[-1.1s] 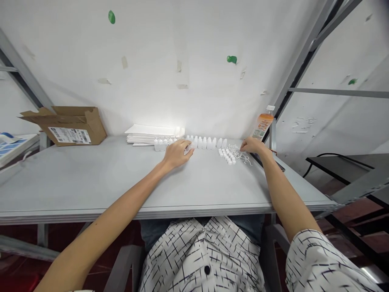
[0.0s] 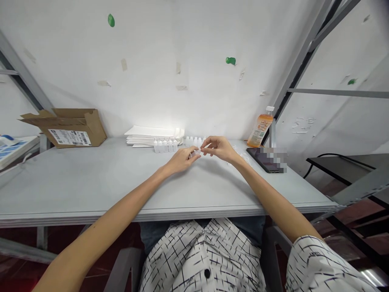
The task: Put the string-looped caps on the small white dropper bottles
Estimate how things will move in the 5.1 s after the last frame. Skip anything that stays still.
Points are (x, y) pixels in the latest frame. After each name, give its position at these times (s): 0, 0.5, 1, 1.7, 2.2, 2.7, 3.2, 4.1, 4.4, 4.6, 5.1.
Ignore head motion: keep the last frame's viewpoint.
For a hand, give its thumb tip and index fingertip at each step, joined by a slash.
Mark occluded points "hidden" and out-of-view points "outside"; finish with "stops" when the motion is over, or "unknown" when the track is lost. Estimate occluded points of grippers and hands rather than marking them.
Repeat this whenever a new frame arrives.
left hand: (200, 155)/(201, 154) (200, 154)/(201, 149) (200, 155)/(200, 155) (201, 157)/(201, 155) (197, 155)/(195, 154) (198, 150)/(199, 151) (196, 150)/(201, 149) (196, 151)/(197, 153) (194, 151)/(198, 151) (190, 150)/(199, 152) (196, 150)/(198, 142)
right hand: (200, 151)/(204, 148) (201, 153)/(198, 149) (202, 152)/(197, 151) (201, 154)/(198, 154) (198, 152)/(197, 152) (200, 148)/(199, 147) (201, 149)/(201, 148) (202, 149)/(199, 149) (203, 150)/(201, 149) (204, 151)/(202, 149) (202, 147)/(199, 142)

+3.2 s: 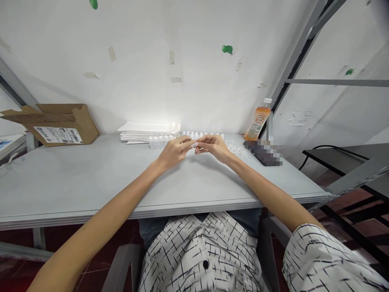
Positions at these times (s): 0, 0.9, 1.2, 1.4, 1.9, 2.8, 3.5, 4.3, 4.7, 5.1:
small white dropper bottle: (194, 144) (193, 145) (195, 145) (196, 145) (193, 141) (186, 149) (185, 147) (189, 153) stops
small white cap: hidden hidden hidden hidden hidden (217, 148) (199, 145) (194, 150) stops
left hand: (192, 145)/(198, 144) (192, 146)/(194, 148) (190, 146)/(195, 146) (186, 146)/(195, 147) (192, 145)/(195, 137) (191, 138)/(186, 143) (189, 137)/(185, 141) (195, 146)/(191, 148) stops
right hand: (197, 144)/(197, 143) (198, 144)/(196, 145) (199, 145)/(197, 144) (200, 146)/(199, 144) (198, 142)/(195, 137) (221, 147)/(218, 148) (202, 142)/(202, 145) (195, 151)/(192, 148) (191, 149)/(196, 155) (189, 144)/(201, 157)

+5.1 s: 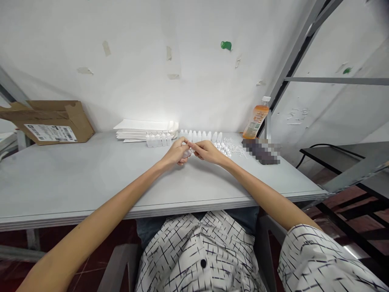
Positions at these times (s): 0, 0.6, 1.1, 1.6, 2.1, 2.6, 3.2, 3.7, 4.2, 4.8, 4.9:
small white cap: (190, 151) (187, 149) (188, 151) (188, 152) (189, 152) (188, 153) (190, 153) (190, 153) (193, 159) (194, 158) (193, 155)
left hand: (192, 145)/(188, 145) (187, 143)/(183, 143) (189, 145)/(185, 145) (190, 145)/(186, 145) (189, 147)/(186, 146) (189, 149)/(186, 146) (190, 148)/(187, 146) (193, 147)/(188, 147) (196, 151)/(191, 153) (198, 149)/(194, 152) (197, 145)/(194, 150)
right hand: (187, 143)/(199, 156) (186, 150)/(186, 150) (187, 144)/(193, 157) (187, 145)/(194, 159) (187, 146)/(193, 158) (187, 150)/(191, 160) (188, 146)/(193, 158) (191, 143)/(197, 156) (194, 143)/(194, 144) (196, 140)/(197, 142) (197, 139)/(199, 141)

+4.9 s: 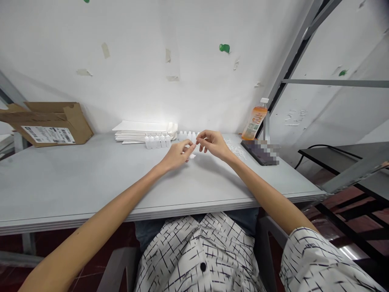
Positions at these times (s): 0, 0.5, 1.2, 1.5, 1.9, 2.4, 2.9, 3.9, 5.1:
small white dropper bottle: (190, 156) hidden hidden hidden hidden hidden hidden (179, 143) (173, 141)
white string loop: (195, 145) (193, 142) (192, 143) (192, 143) (192, 143) (192, 143) (190, 146) (182, 134) (173, 132)
small white cap: (193, 157) hidden hidden hidden hidden hidden hidden (179, 137) (173, 136)
left hand: (196, 147)/(193, 152) (191, 141)/(189, 145) (192, 142)/(189, 146) (192, 142)/(189, 146) (192, 143)/(189, 146) (192, 143)/(189, 147) (191, 145)/(187, 147) (147, 117)/(153, 124) (148, 118)/(152, 121)
right hand: (197, 140)/(198, 142) (196, 140)/(197, 141) (194, 140)/(195, 142) (194, 140)/(195, 143) (194, 140)/(195, 143) (193, 141)/(194, 144) (190, 145)/(192, 148) (186, 133)/(184, 136) (177, 131)/(173, 132)

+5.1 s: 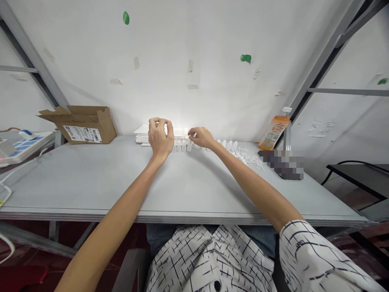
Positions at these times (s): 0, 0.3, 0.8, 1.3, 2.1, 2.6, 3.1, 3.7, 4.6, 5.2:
small white dropper bottle: hidden (197, 143) (197, 143) (202, 143) (202, 153) stops
white string loop: hidden hidden hidden hidden hidden (247, 152) (244, 136) (216, 150) (210, 151) (210, 151)
left hand: (169, 123)/(172, 126) (172, 125)/(174, 128) (181, 132)/(183, 135) (197, 142)/(194, 143) (205, 157)/(202, 154) (204, 159)/(201, 154) (204, 158)/(202, 155) (206, 159)/(204, 155) (206, 157)/(205, 155) (207, 156)/(207, 158)
right hand: (193, 137)/(188, 137) (204, 137)/(202, 136) (206, 142)/(203, 142) (208, 140)/(205, 141) (247, 147)/(244, 148) (249, 150)/(247, 148) (246, 135)/(244, 135) (216, 151)/(216, 150) (209, 150)/(210, 157) (209, 154)/(206, 157)

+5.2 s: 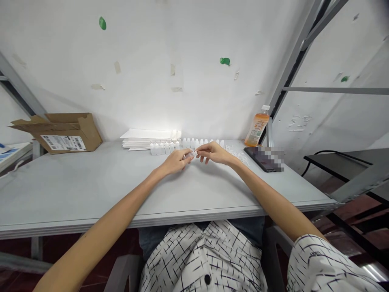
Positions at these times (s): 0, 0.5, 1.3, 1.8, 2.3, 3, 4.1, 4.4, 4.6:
left hand: (194, 156)/(195, 158) (196, 155)/(194, 155) (194, 153)/(193, 156) (194, 151)/(191, 153) (192, 149)/(189, 150) (193, 150)/(193, 144) (193, 150)/(197, 146) (193, 151)/(195, 152) (194, 153)/(196, 153)
right hand: (196, 154)/(194, 157) (194, 157)/(192, 157) (200, 154)/(198, 153) (194, 155)/(194, 155) (191, 156)/(189, 154) (194, 148)/(195, 145) (196, 148)/(197, 147) (194, 150)/(194, 150) (193, 151)/(195, 152)

